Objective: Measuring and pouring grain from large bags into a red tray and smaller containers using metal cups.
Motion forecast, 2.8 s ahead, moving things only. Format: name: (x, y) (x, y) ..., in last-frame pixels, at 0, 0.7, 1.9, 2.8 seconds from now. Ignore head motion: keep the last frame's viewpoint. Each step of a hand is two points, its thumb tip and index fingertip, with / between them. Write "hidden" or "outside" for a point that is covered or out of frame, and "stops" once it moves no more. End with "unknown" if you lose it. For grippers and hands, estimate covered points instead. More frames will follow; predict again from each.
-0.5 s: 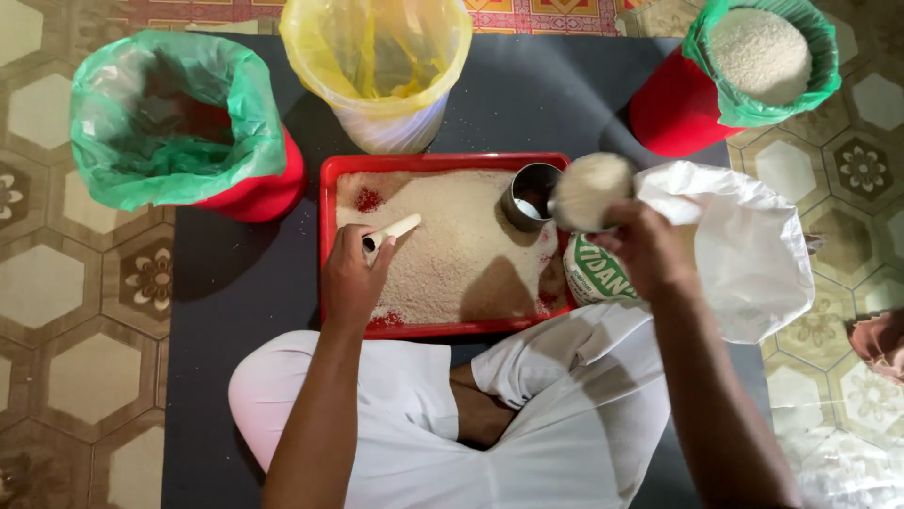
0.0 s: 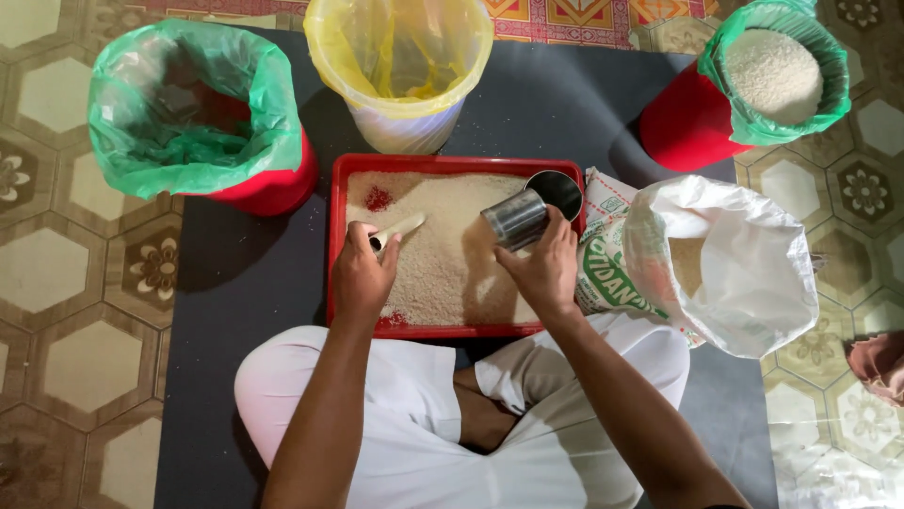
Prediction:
steel measuring cup: (516, 219) (474, 223) (477, 239) (449, 242)
cream-colored leveling tube: (398, 230) (397, 238) hidden (341, 266)
left hand: (400, 239)/(374, 234) (405, 273)/(385, 259) (380, 255)/(359, 244) (140, 185)/(148, 194)
right hand: (498, 254)/(547, 207) (479, 257)/(502, 215) (500, 220)/(494, 241) (444, 248)/(439, 237)

